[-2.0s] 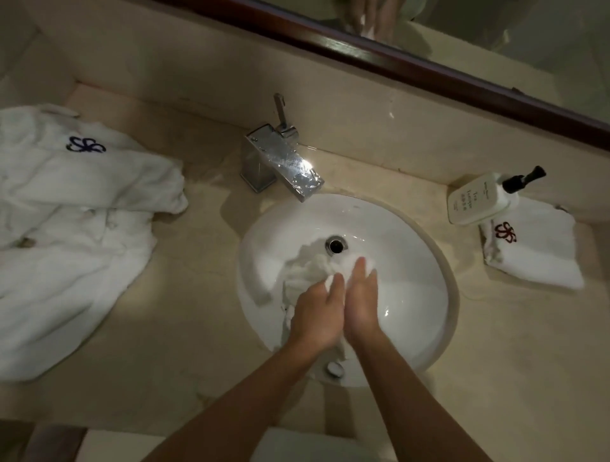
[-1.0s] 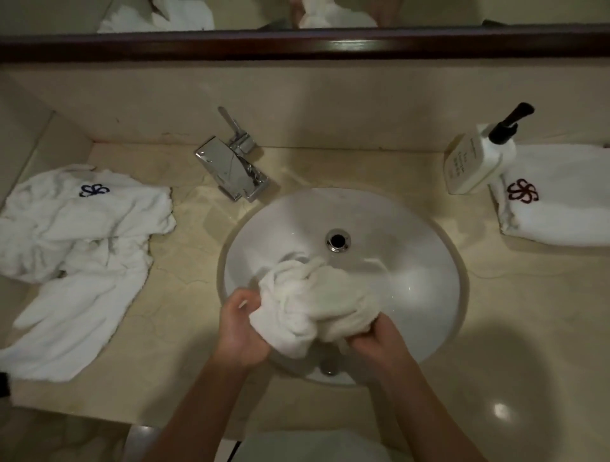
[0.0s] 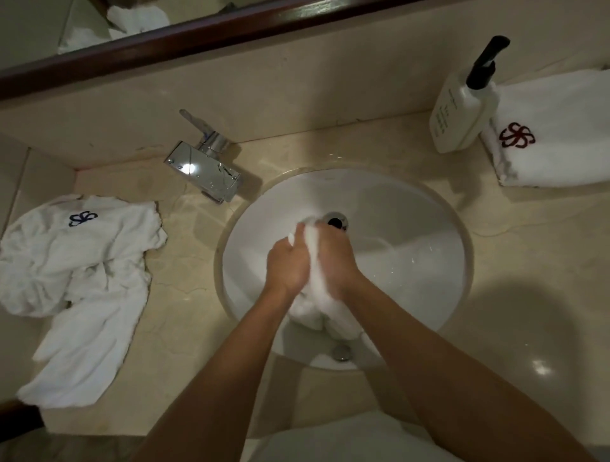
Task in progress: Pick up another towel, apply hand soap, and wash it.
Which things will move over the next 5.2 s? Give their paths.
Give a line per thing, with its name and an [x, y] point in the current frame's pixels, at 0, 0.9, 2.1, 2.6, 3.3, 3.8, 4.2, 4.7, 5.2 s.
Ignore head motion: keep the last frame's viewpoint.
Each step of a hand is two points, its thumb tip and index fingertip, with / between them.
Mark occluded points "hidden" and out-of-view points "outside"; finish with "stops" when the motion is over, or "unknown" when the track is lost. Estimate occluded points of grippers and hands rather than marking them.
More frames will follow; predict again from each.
wet white towel with red flower logo: [317, 291] [341, 286] [310, 281] [328, 237] [343, 288] [328, 304] [311, 283] [315, 274] [315, 301]
left hand: [297, 219]/[314, 244] [325, 277]/[336, 287] [293, 220]/[306, 235] [276, 260]/[281, 253] [262, 272]/[274, 254] [271, 267]/[285, 274] [286, 247]/[306, 260] [314, 255]/[328, 287] [272, 301]/[294, 294]
right hand: [307, 225]/[300, 242] [397, 243]/[354, 239] [312, 217]/[300, 236] [385, 195]/[370, 186] [440, 287]/[424, 304] [379, 283]/[359, 281] [312, 253]/[302, 268] [331, 245]/[322, 258] [435, 303]/[419, 297]

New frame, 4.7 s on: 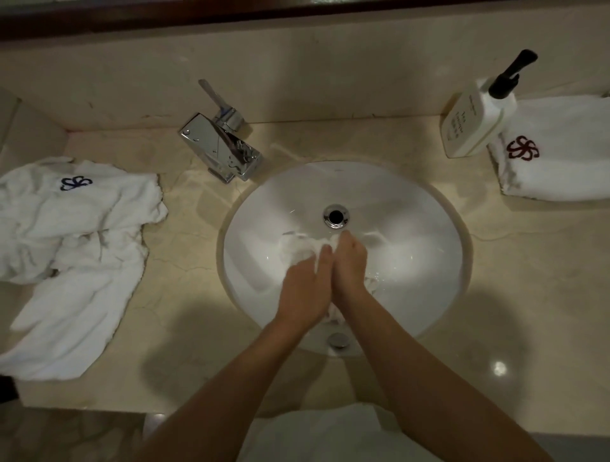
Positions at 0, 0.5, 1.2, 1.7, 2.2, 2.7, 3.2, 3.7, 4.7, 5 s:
wet white towel with red flower logo: [322, 262] [319, 289] [342, 278] [331, 267] [312, 304] [342, 272] [332, 267] [325, 271] [326, 267] [330, 265]
left hand: [326, 243]/[335, 276] [276, 285]/[300, 280] [326, 245]/[336, 264] [304, 237]/[312, 244] [288, 275]/[301, 282] [316, 228]/[328, 242] [313, 237]/[324, 253] [283, 249]/[289, 261] [315, 225]/[323, 250] [323, 235]/[336, 254]
right hand: [339, 236]/[329, 247] [434, 299]/[418, 293] [347, 221]/[335, 233] [361, 220]/[329, 239] [322, 276]/[310, 283] [364, 234]/[356, 248] [337, 225]/[336, 231] [346, 256]/[327, 259] [330, 228]/[321, 240] [331, 221]/[322, 233]

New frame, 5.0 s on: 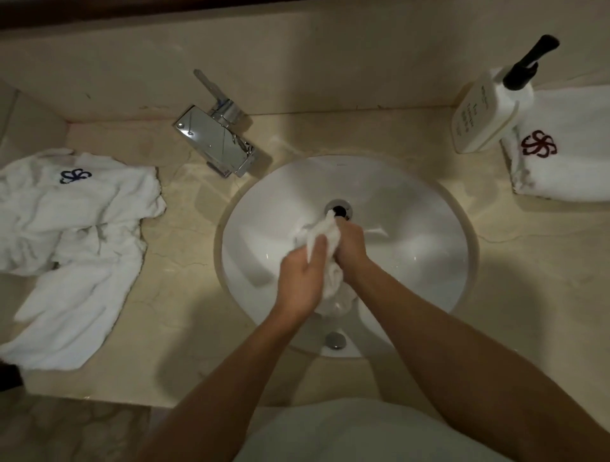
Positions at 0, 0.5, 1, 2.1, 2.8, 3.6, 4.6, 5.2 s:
wet white towel with red flower logo: [328, 265] [329, 264] [315, 275] [322, 255] [324, 267] [343, 262] [304, 276] [329, 272]
left hand: [320, 235]/[334, 255] [302, 243]/[306, 256] [298, 241]/[298, 246] [297, 241]/[303, 237] [323, 247]/[329, 262] [311, 249]/[326, 253] [303, 215]/[315, 227] [280, 258]/[298, 247]
right hand: [331, 219]/[321, 232] [365, 222]/[329, 236] [336, 252]/[328, 253] [374, 219]/[350, 216] [341, 229]/[323, 248] [389, 246]/[363, 244] [314, 234]/[298, 248] [388, 238]/[360, 234]

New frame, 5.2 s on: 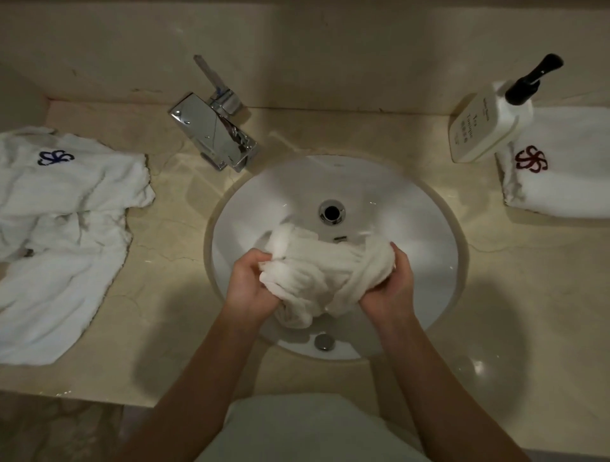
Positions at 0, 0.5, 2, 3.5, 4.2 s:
wet white towel with red flower logo: [322, 273] [318, 274] [332, 268] [306, 298] [256, 226]
left hand: [274, 257]/[293, 247] [312, 235]/[321, 238] [319, 225]/[332, 243] [266, 271]/[266, 268] [251, 210]/[254, 204]
right hand: [383, 242]/[355, 236] [326, 220]/[313, 231] [328, 208]/[317, 226] [358, 273]/[364, 296] [264, 111]/[253, 157]

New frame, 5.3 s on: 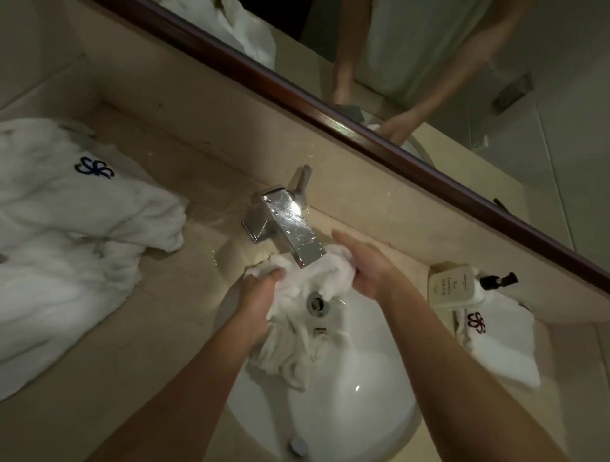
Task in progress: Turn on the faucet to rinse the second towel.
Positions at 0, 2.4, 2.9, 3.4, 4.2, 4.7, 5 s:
wet white towel with red flower logo: [297, 305] [287, 347] [291, 330] [291, 328] [289, 335] [291, 332] [287, 346]
left hand: [283, 268]/[279, 268] [285, 280]/[290, 292] [271, 303]/[277, 310] [288, 274]/[289, 276] [291, 271]/[294, 282] [285, 295]/[290, 301] [270, 323]/[278, 337]
right hand: [326, 236]/[317, 245] [292, 278]/[282, 289] [322, 293]/[297, 295] [314, 286]/[292, 297] [308, 272]/[299, 280] [310, 343]/[302, 334] [302, 332]/[298, 340]

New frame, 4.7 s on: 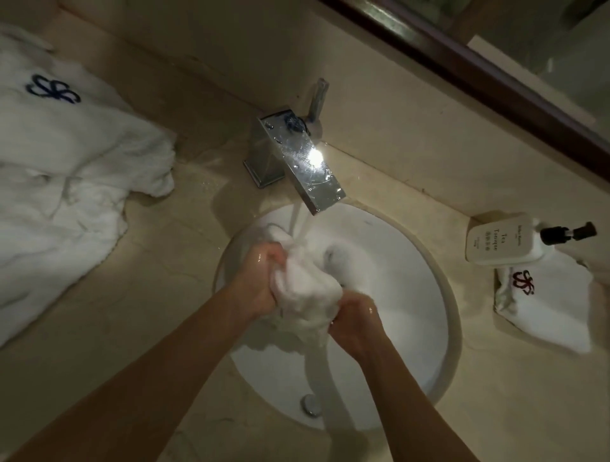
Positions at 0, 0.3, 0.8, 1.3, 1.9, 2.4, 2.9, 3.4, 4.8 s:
wet white towel with red flower logo: [303, 291] [299, 304] [318, 278] [293, 287] [295, 296] [296, 312] [304, 298] [301, 269] [293, 264]
left hand: [295, 249]/[302, 256] [280, 280]/[290, 294] [294, 232]/[296, 236] [285, 217]/[285, 223] [276, 261]/[283, 265] [300, 254]/[307, 265] [288, 246]/[297, 254] [294, 220]/[301, 232] [271, 257]/[267, 258]
right hand: [325, 302]/[316, 292] [317, 290]/[312, 298] [360, 234]/[335, 244] [292, 212]/[298, 219] [315, 288]/[301, 289] [297, 308]/[285, 312] [336, 291]/[322, 299] [310, 203]/[298, 222] [311, 234]/[306, 248]

